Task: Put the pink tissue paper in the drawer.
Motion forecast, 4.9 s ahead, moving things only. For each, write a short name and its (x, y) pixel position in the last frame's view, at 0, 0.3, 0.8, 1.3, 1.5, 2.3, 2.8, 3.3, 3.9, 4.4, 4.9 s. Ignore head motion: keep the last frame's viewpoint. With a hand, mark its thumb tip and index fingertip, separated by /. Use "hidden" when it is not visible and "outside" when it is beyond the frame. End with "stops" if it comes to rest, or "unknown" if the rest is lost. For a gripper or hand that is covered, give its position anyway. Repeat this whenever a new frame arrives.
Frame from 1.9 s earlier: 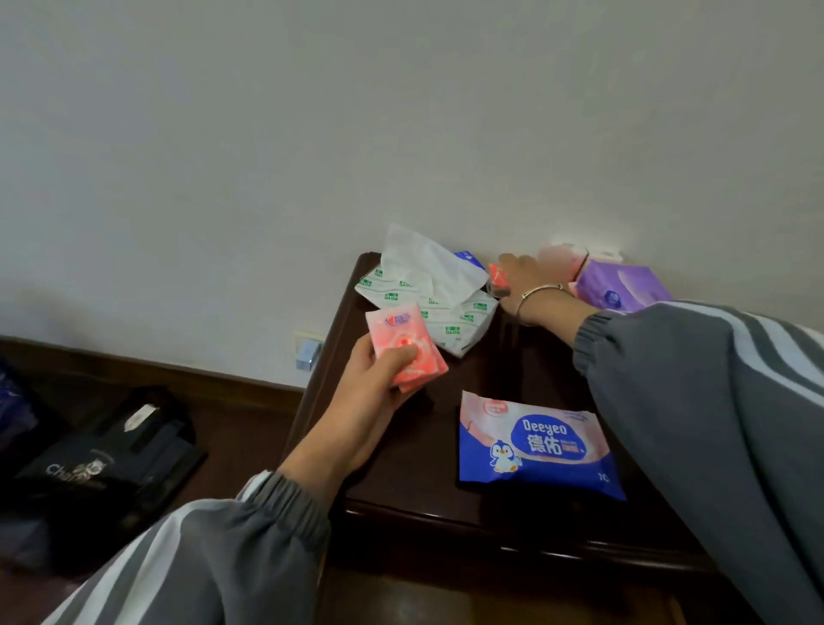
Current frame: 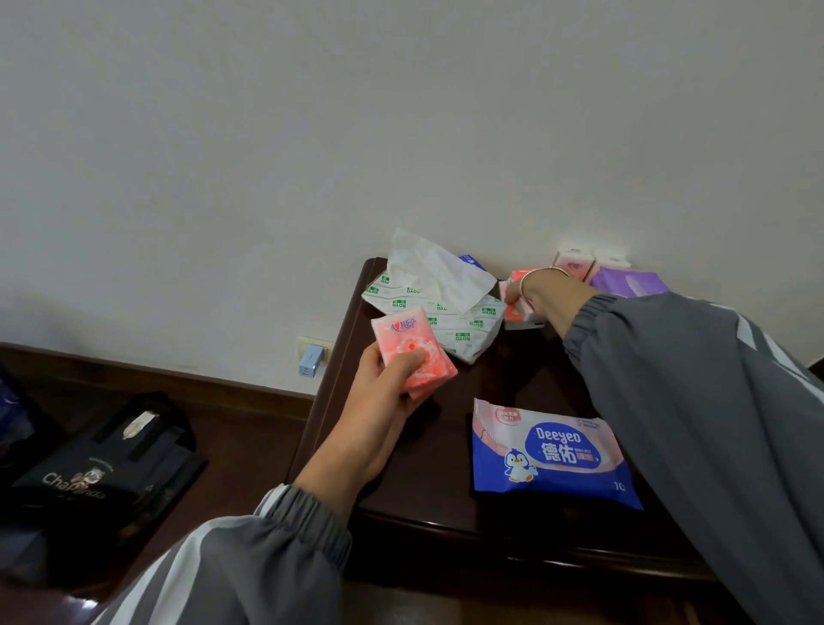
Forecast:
stack of pink pocket tissue packs: (415, 350) (394, 351) outside outside outside outside outside outside hidden hidden hidden
pair of pink pocket tissue packs: (519, 299) (545, 265) outside outside outside outside outside outside hidden hidden hidden
purple tissue pack: (630, 283) (630, 283) (630, 283) (630, 283) (630, 283) (630, 283) (630, 283) (630, 283) (648, 320) (513, 382) (531, 399)
left hand: (421, 352)/(411, 329) (404, 348)/(401, 337) outside outside outside outside/(378, 623) outside (555, 415)/(548, 401) (660, 328)/(625, 327) (467, 378)/(464, 380) (557, 307)/(529, 260)
right hand: (508, 307)/(502, 299) (526, 250)/(560, 255) outside outside outside outside outside (689, 505)/(719, 464) (620, 476)/(655, 429) (692, 405)/(730, 384) (596, 356)/(625, 314)

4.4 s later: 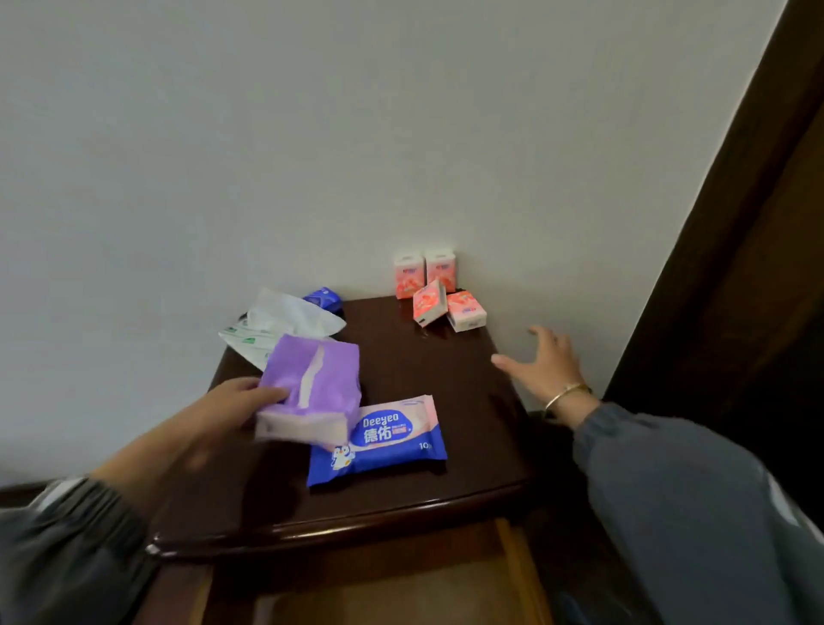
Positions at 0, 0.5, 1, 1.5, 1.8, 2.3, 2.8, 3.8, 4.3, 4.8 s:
pink pocket tissue pack: (430, 303) (430, 303) (430, 307) (415, 308) (416, 309) (366, 307) (368, 336) (290, 348) (297, 339) (250, 343)
pink pocket tissue pack: (408, 274) (408, 274) (408, 274) (412, 272) (406, 274) (352, 295) (353, 318) (339, 328) (342, 331) (341, 343)
pink pocket tissue pack: (466, 311) (466, 311) (459, 313) (457, 315) (457, 315) (460, 326) (404, 312) (320, 356) (325, 351) (301, 392)
pink pocket tissue pack: (440, 268) (440, 268) (440, 268) (440, 268) (440, 268) (440, 268) (440, 268) (429, 274) (441, 263) (529, 492)
purple tissue pack: (310, 389) (292, 408) stops
left hand: (289, 397)/(296, 398) (363, 315)/(337, 283) (434, 330)/(431, 280) (419, 327)/(413, 279) (416, 328)/(415, 282) (387, 309)/(362, 290) (382, 320)/(424, 316) (313, 350)/(320, 345) (320, 341)/(327, 343) (290, 364)/(318, 342)
right hand: (492, 360)/(528, 332) (435, 341)/(456, 298) (437, 340)/(456, 301) (439, 338)/(454, 305) (446, 333)/(455, 305) (461, 342)/(463, 316) (400, 336)/(406, 287) (436, 295)/(436, 256) (443, 267)/(456, 262) (533, 463)/(530, 438)

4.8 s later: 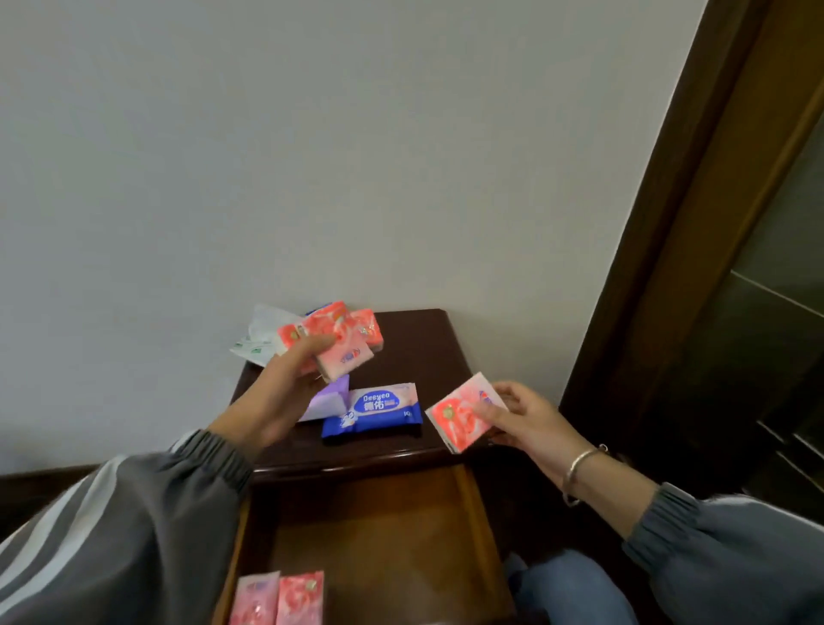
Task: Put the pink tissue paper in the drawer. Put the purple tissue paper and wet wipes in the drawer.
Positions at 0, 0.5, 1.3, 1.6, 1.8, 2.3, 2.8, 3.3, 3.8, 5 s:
pink pocket tissue pack: (313, 326) (214, 558) (251, 575) (254, 571) (279, 571) (327, 564) (341, 603) (345, 617) (342, 610) (342, 610)
pink pocket tissue pack: (364, 329) (278, 545) (346, 534) (392, 600) (385, 605) (384, 612) hidden hidden hidden hidden
pink pocket tissue pack: (342, 353) (255, 575) (301, 574) (302, 564) (323, 567) (378, 548) (385, 592) (384, 610) (387, 600) (387, 600)
pink pocket tissue pack: (466, 412) (374, 578) (338, 621) (338, 621) (338, 621) (338, 621) hidden hidden hidden hidden
purple tissue pack: (327, 399) (327, 399) (327, 399) (327, 399) (327, 399) (327, 399) (327, 399) (327, 399) (327, 399) (321, 378)
white and green tissue pack: (264, 340) (264, 340) (264, 340) (264, 340) (264, 340) (264, 340) (264, 340) (264, 340) (264, 340) (246, 340)
left hand: (334, 340)/(346, 331) (248, 566)/(268, 553) (296, 581)/(315, 555) (301, 566)/(305, 550) (323, 564)/(317, 549) (335, 540)/(335, 546) (357, 580)/(355, 557) (354, 599)/(348, 584) (330, 525)/(334, 503) (213, 343)/(194, 337)
right hand: (472, 403)/(473, 394) (375, 561)/(388, 547) (362, 522)/(356, 518) (393, 585)/(391, 557) (384, 591)/(383, 558) (377, 535)/(378, 528) (376, 572)/(394, 552) (380, 603)/(379, 563) (392, 536)/(396, 512) (350, 399)/(347, 392)

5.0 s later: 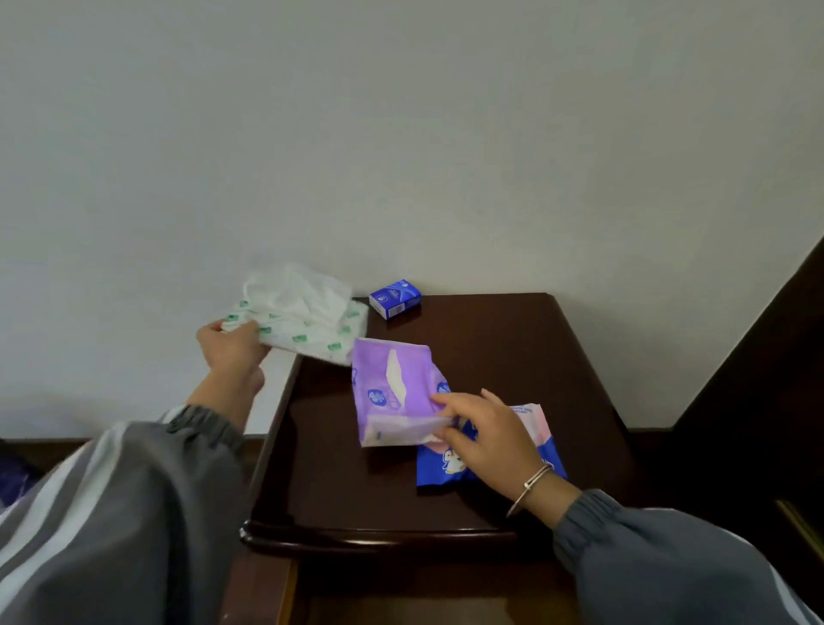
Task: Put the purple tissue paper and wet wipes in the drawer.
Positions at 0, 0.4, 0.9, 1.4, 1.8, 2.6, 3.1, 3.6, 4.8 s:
purple tissue pack: (398, 392) (430, 340) outside outside outside outside (385, 610) (410, 603) (410, 603)
white and green tissue pack: (299, 322) (199, 392) outside (409, 618) (399, 596) (461, 591) stops
left hand: (257, 329)/(235, 319) (118, 401)/(132, 386) outside outside/(332, 623) outside outside outside outside (590, 346)/(578, 325)
right hand: (438, 426)/(433, 414) (480, 397)/(482, 396) outside outside outside outside/(503, 601) outside/(520, 623) outside (541, 510)/(532, 481)

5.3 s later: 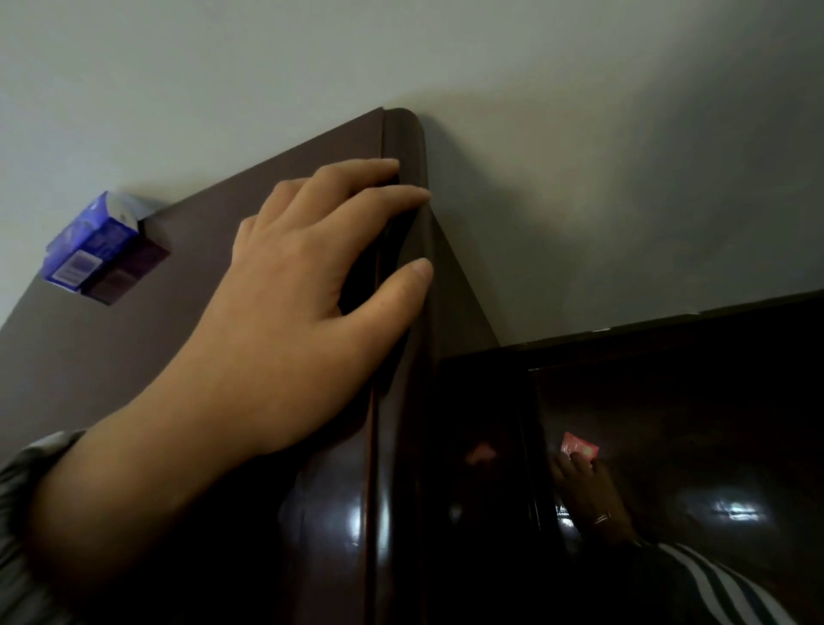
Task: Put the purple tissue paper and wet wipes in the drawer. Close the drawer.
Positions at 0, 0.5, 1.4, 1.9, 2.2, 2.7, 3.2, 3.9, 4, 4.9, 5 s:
pink pocket tissue pack: (571, 439) (582, 468) outside (117, 281) hidden hidden hidden outside hidden hidden hidden
blue pocket tissue pack: (93, 242) (93, 242) (93, 242) (26, 252) outside hidden hidden hidden hidden hidden hidden
left hand: (428, 257)/(443, 177) (422, 255)/(438, 177) outside (72, 265)/(90, 276) outside unknown

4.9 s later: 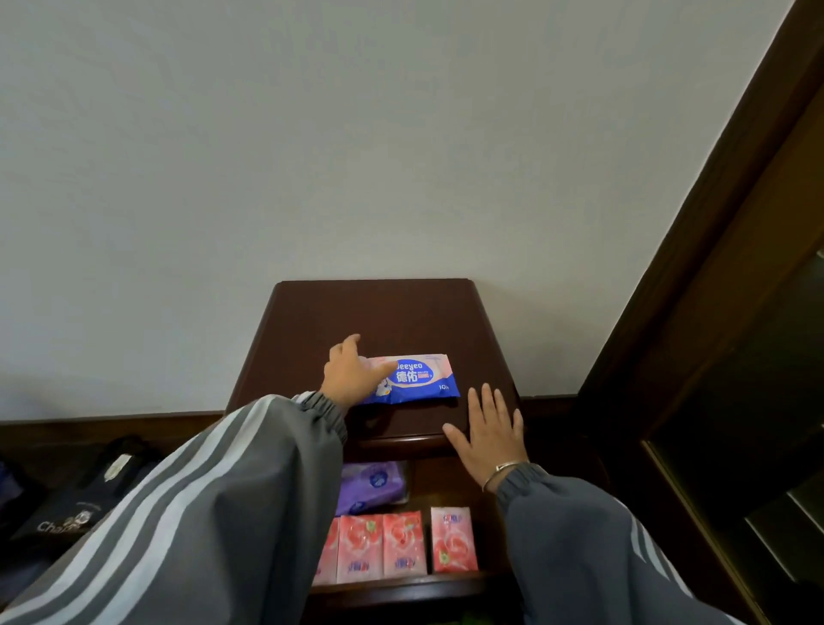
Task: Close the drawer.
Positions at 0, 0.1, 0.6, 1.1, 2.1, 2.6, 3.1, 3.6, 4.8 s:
blue and pink wet wipes pack: (408, 378) (407, 377) (332, 470) (463, 513) (464, 481) (443, 480) (445, 483) (445, 483) hidden
wooden drawer: (386, 528) (386, 528) (386, 528) (386, 528) (386, 528) (386, 528) (386, 528) (383, 506) hidden
left hand: (395, 363)/(356, 339) (400, 375)/(366, 348) (310, 481)/(311, 482) (443, 520)/(440, 503) (422, 522)/(433, 489) (358, 521)/(364, 482) (345, 512)/(344, 473) outside/(254, 502) outside
right hand: (446, 422)/(473, 386) (447, 421)/(473, 384) (453, 421)/(473, 386) (498, 456)/(503, 463) (474, 490)/(479, 477) (455, 501)/(453, 467) (452, 534)/(448, 502) (486, 580)/(505, 447) outside

